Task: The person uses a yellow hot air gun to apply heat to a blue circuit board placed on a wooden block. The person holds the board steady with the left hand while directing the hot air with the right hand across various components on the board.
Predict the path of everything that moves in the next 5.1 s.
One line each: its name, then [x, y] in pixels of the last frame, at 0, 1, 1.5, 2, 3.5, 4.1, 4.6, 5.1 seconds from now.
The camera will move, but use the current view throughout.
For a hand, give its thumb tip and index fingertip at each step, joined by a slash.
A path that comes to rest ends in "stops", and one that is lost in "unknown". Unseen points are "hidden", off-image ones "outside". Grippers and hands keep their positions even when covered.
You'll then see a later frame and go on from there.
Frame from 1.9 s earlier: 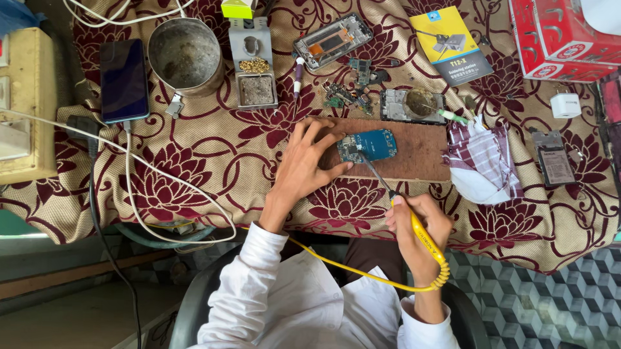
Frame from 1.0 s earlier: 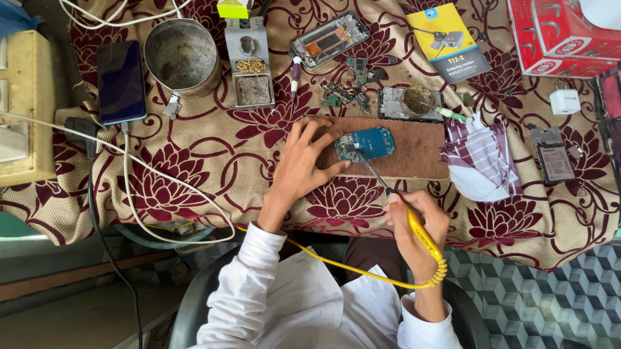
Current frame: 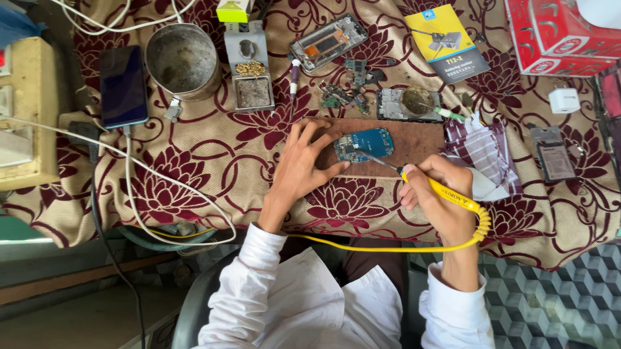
yellow soldering iron: [429, 183] [421, 192] [417, 204] [416, 208] [417, 203] [413, 208] stops
right hand: [409, 171]/[409, 183] [400, 177]/[405, 190] [400, 191]/[402, 200] [400, 196]/[404, 204] [398, 190]/[402, 199] [398, 195]/[404, 201] [400, 195]/[406, 200] [400, 198]/[405, 196]

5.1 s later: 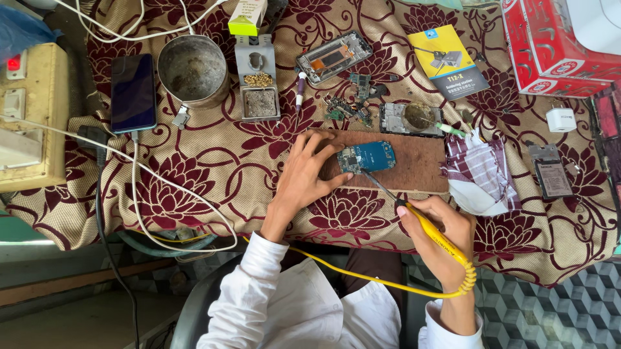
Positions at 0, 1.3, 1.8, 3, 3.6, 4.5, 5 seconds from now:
right hand: [403, 210]/[408, 208] [407, 195]/[413, 211] [404, 201]/[411, 211] [403, 202]/[408, 212] [403, 212]/[408, 217] [405, 205]/[406, 215] [400, 213]/[407, 215]

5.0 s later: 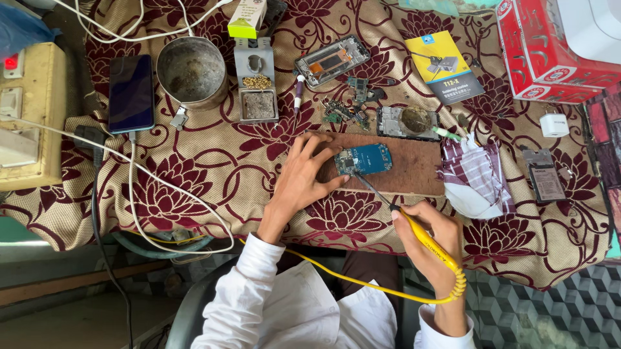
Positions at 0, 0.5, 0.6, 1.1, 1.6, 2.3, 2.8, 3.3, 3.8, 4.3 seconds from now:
yellow soldering iron: [413, 227] [409, 229] [407, 232] [401, 234] [399, 230] [399, 220] [400, 222] [398, 224] [407, 223] [404, 222]
right hand: [397, 215]/[404, 217] [393, 215]/[399, 222] [392, 218]/[398, 220] [386, 220]/[394, 222] [385, 215]/[392, 220] [386, 207]/[392, 222] [385, 208]/[390, 220] [383, 211]/[391, 217] [391, 206]/[395, 221] [386, 206]/[392, 219]

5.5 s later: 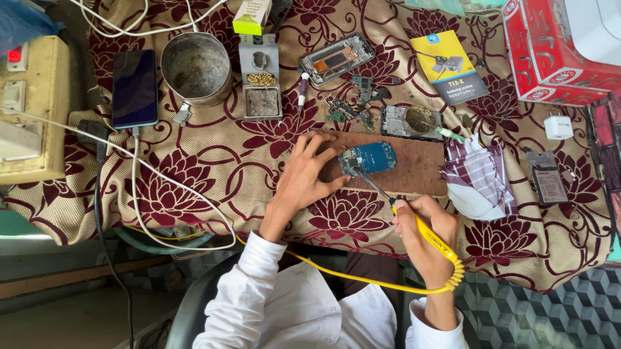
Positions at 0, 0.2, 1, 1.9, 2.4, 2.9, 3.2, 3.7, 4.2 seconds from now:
yellow soldering iron: [414, 219] [415, 220] [407, 224] [402, 223] [418, 215] [407, 221] [412, 220] [418, 225] [406, 225]
right hand: [400, 205]/[401, 214] [401, 207]/[402, 216] [392, 211]/[398, 215] [386, 208]/[394, 210] [402, 198]/[402, 210] [392, 206]/[395, 217] [400, 204]/[397, 214] [407, 207]/[406, 212] [394, 208]/[395, 214]

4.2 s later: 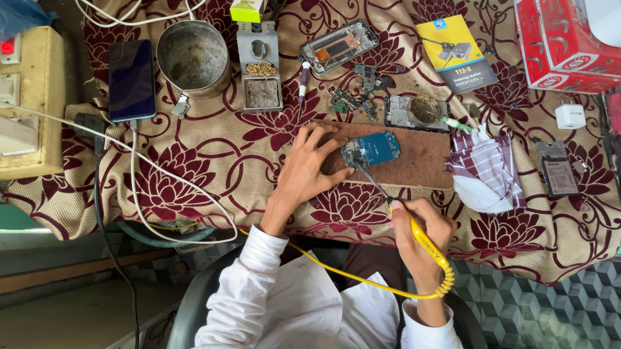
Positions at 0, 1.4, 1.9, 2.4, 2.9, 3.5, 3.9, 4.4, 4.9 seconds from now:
yellow soldering iron: [408, 221] [389, 221] [387, 221] [384, 221] [384, 216] [378, 216] [377, 218] [379, 220] [382, 223]
right hand: [396, 204]/[398, 210] [377, 205]/[383, 207] [375, 205]/[381, 210] [372, 204]/[378, 209] [371, 199]/[376, 203] [366, 200]/[372, 208] [366, 204]/[371, 208] stops

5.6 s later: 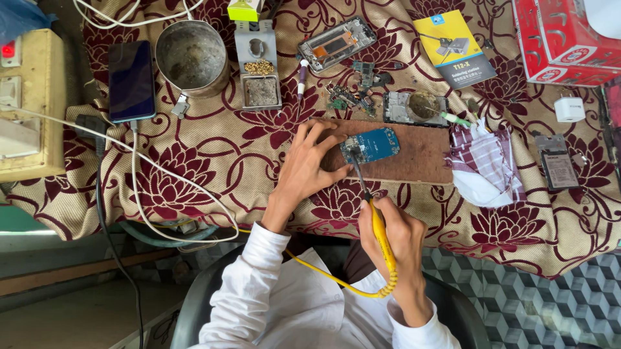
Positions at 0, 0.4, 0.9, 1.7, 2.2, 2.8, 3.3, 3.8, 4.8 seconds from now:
yellow soldering iron: [376, 219] [368, 218] [374, 216] [369, 216] [389, 222] [392, 218] [395, 215] [390, 215] [380, 219]
right hand: [364, 203]/[373, 216] [358, 202]/[369, 219] [364, 201]/[369, 205] [360, 198]/[367, 212] [377, 207]/[381, 208] [380, 202]/[383, 206] [381, 199]/[383, 204] [376, 199]/[380, 204] [368, 202]/[374, 204]

